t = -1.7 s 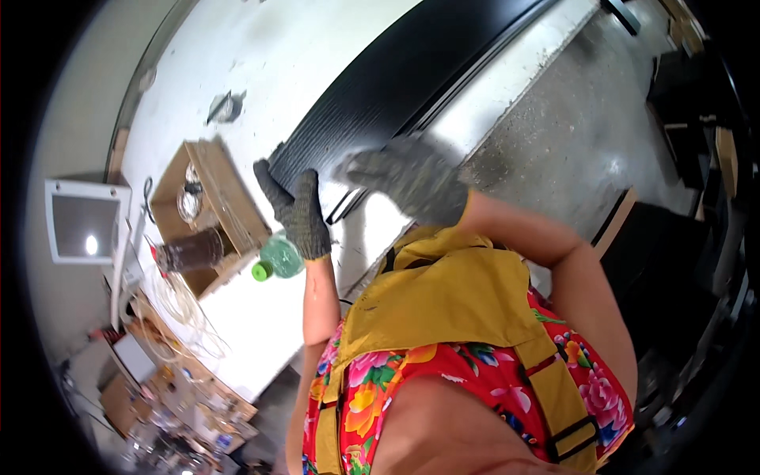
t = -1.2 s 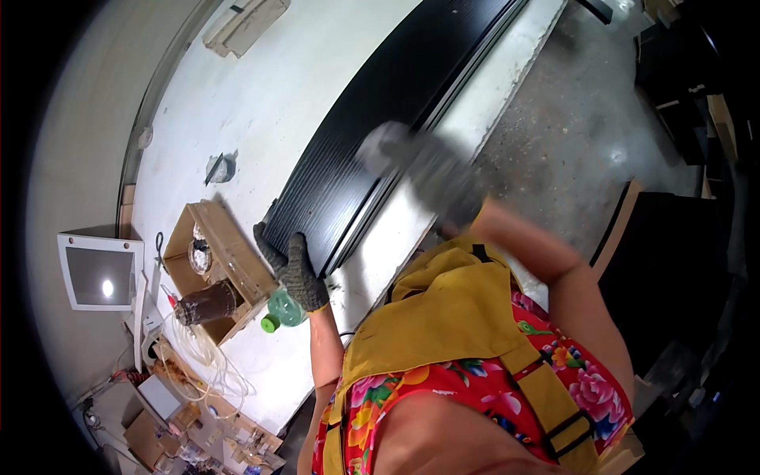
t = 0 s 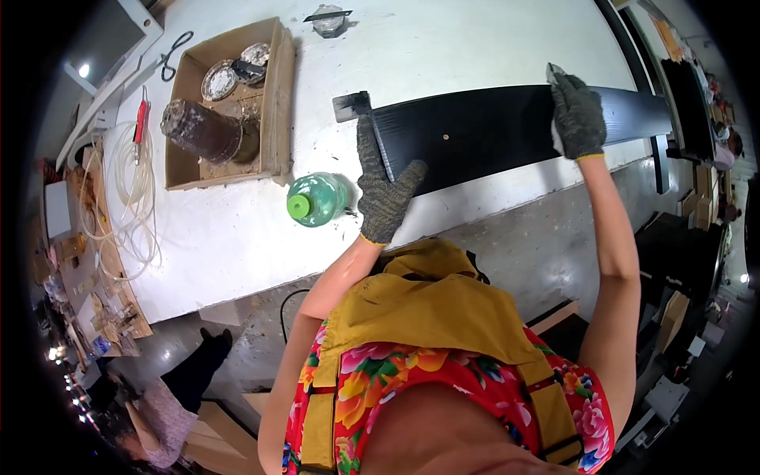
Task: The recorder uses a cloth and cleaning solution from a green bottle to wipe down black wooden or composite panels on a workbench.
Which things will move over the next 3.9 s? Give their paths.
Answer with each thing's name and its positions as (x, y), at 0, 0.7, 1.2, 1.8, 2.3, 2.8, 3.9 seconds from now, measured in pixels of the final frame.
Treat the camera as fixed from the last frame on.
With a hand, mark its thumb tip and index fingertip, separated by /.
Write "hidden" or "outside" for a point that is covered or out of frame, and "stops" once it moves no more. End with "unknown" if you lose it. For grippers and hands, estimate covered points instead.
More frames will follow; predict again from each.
gray-white cleaning cloth: (556, 113) (508, 99) (485, 101) (457, 103) (591, 103) (608, 94) (568, 129)
left hand: (422, 167)/(367, 123) (424, 162)/(374, 119) (425, 161)/(380, 117) (419, 166)/(367, 121) (400, 168)/(351, 121) (565, 158)/(588, 93) (569, 55)/(558, 45)
right hand: (552, 97)/(540, 73) (513, 104)/(499, 83) (504, 119)/(478, 90) (487, 134)/(469, 97) (600, 104)/(594, 80) (611, 108)/(606, 79) (555, 135)/(546, 112)

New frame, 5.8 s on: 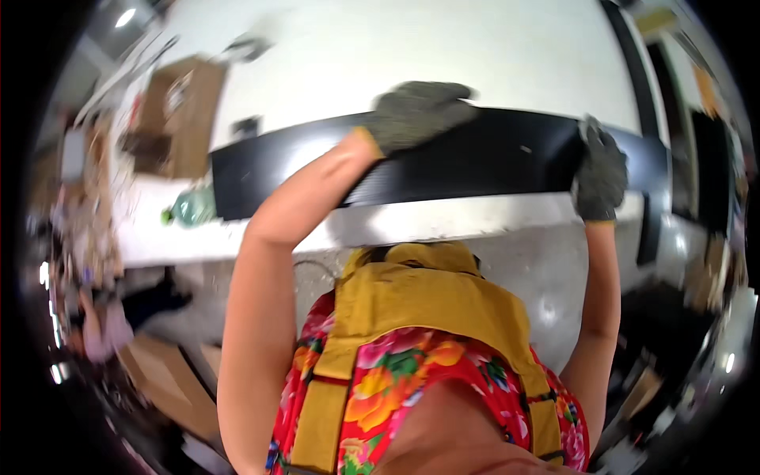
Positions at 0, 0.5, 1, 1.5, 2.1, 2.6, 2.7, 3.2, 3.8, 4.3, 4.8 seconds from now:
gray-white cleaning cloth: (588, 133) (575, 130) (576, 129) (431, 141) (379, 160) (389, 155) (399, 150) (405, 144) (479, 188) (471, 189) (472, 190)
thin metal scraper blade: (241, 45) (241, 45) (241, 45) (241, 45) (201, 73) (226, 58) (248, 45) outside (600, 150) (571, 131) (571, 129)
left hand: (464, 121)/(461, 100) (318, 164)/(303, 113) (366, 211)/(364, 152) (262, 48)/(273, 59) (219, 62)/(229, 60) (242, 49)/(251, 51) (267, 39)/(271, 43) (313, 38)/(329, 42) (470, 194)/(491, 169) (461, 190)/(467, 179) (461, 190)/(477, 170)
right hand: (592, 151)/(582, 120) (584, 137)/(574, 110) (583, 143)/(576, 113) (450, 168)/(439, 132) (396, 191)/(383, 162) (401, 190)/(389, 165) (406, 182)/(400, 157) (418, 183)/(428, 138) (583, 169)/(586, 152) (583, 150)/(569, 120) (582, 151)/(569, 122)

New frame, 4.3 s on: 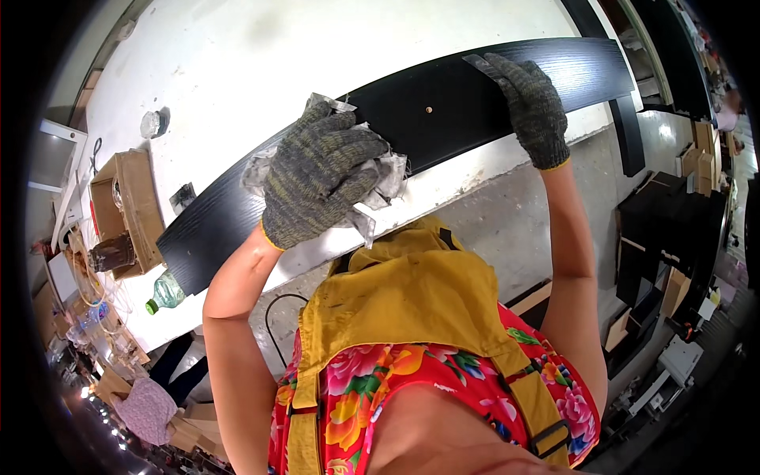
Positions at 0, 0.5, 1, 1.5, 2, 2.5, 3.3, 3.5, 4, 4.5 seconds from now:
gray-white cleaning cloth: (380, 180) (381, 181) (381, 182) (381, 181) (382, 183) (382, 181) (382, 182) (382, 183) (351, 178) (279, 183)
thin metal scraper blade: (480, 65) (479, 63) (476, 67) (474, 66) (476, 65) (452, 70) (427, 78) (420, 86) (432, 81) (339, 36)
left hand: (369, 186)/(371, 171) (370, 186)/(379, 157) (369, 191)/(378, 162) (370, 184)/(378, 156) (370, 182)/(377, 156) (365, 190)/(379, 172) (363, 191)/(377, 172) (363, 187)/(378, 171) (376, 204)/(388, 153) (366, 196)/(370, 157)
right hand: (512, 80)/(480, 53) (511, 81)/(481, 54) (513, 87)/(481, 58) (509, 85)/(480, 58) (500, 87)/(470, 63) (487, 88)/(462, 63) (468, 93)/(431, 71) (464, 96)/(425, 75) (465, 88)/(436, 74) (368, 43)/(357, 20)

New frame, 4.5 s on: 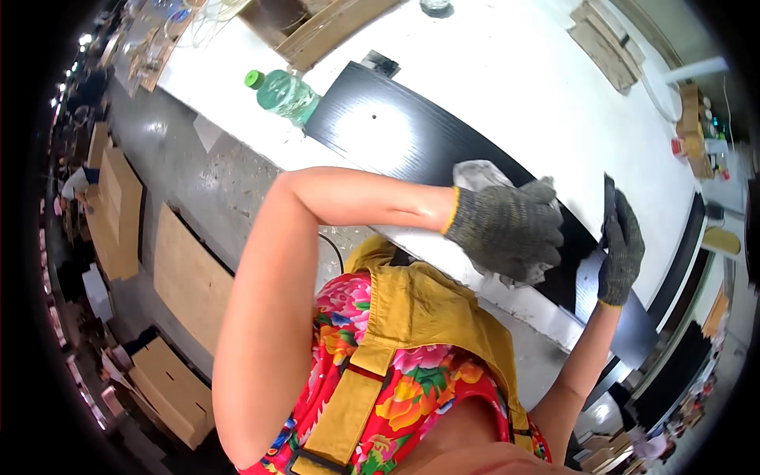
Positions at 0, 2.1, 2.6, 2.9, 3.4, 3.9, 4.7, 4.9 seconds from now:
gray-white cleaning cloth: (487, 190) (515, 211) (521, 208) (554, 273) (583, 298) (583, 320) (561, 316) (627, 302)
green plastic bottle: (286, 95) (274, 97) (293, 131) (356, 230) (497, 303) (509, 327) (528, 304) (529, 297)
thin metal scraper blade: (609, 194) outside stops
left hand: (523, 274)/(548, 261) (257, 68)/(258, 65) (251, 99)/(263, 83) (288, 188)/(310, 150) (521, 309)/(533, 274) (563, 313)/(554, 304) (528, 316)/(543, 286) (524, 321)/(545, 293)
right hand: (611, 216)/(618, 195) (437, 175)/(460, 137) (504, 208)/(515, 192) (570, 272)/(567, 240) (600, 305)/(610, 268) (574, 319)/(586, 291) (551, 312)/(562, 293) (609, 298)/(620, 282)

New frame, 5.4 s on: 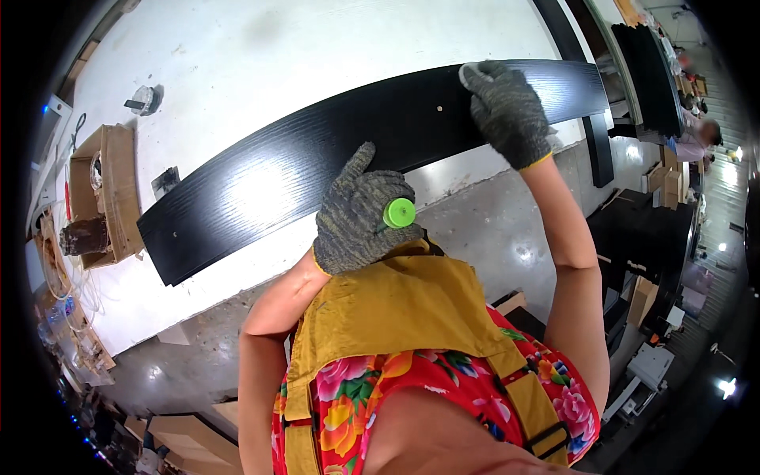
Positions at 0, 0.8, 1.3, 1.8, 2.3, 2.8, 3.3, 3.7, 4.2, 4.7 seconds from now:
gray-white cleaning cloth: (473, 77) (456, 68) (463, 77) (459, 72) (429, 80) (433, 75) (411, 87) (565, 65) (590, 77) (513, 106)
right hand: (479, 93)/(467, 71) (470, 92)/(448, 69) (478, 98)/(457, 79) (475, 92)/(454, 72) (450, 96)/(426, 76) (451, 91)/(427, 74) (423, 110)/(401, 94) (569, 76)/(562, 61) (578, 71)/(577, 64) (517, 115)/(526, 97)

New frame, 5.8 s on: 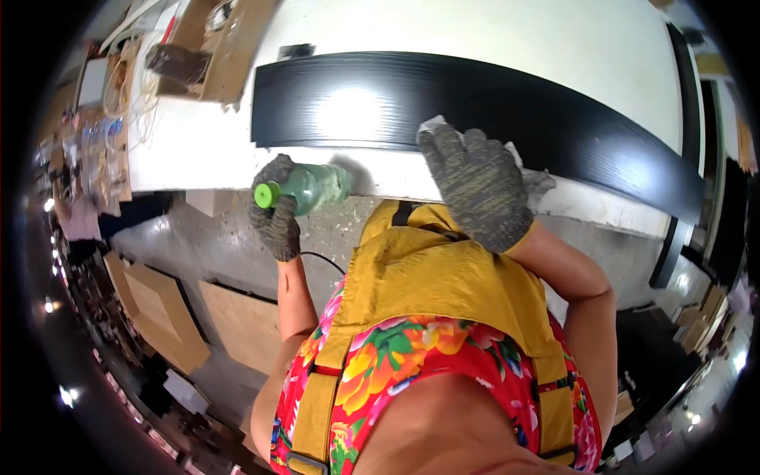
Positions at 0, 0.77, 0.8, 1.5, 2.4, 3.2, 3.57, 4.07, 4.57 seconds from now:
gray-white cleaning cloth: (505, 157) (330, 121) (331, 116) (645, 142) (569, 144) (670, 236) (655, 252) (689, 230) (680, 236)
green plastic bottle: (306, 189) (234, 133) (230, 134) (215, 142) (215, 142) (215, 142) (215, 142) (215, 142) hidden
long black wood-grain panel: (505, 113) (505, 113) (505, 113) (505, 113) (505, 113) (563, 129) (562, 135) (593, 116) (579, 88)
left hand: (290, 195)/(280, 170) (214, 121)/(209, 116) (211, 122)/(206, 117) (286, 85)/(268, 60) (276, 88)/(260, 65) (231, 86)/(235, 76) (195, 82)/(202, 78) (124, 105)/(144, 90) (193, 122)/(207, 125)
right hand: (452, 170)/(437, 141) (270, 152)/(265, 140) (262, 155)/(255, 143) (644, 166)/(644, 134) (525, 106)/(524, 94) (693, 205)/(690, 208) (678, 224)/(680, 219) (713, 223)/(711, 216) (705, 218)/(708, 207)

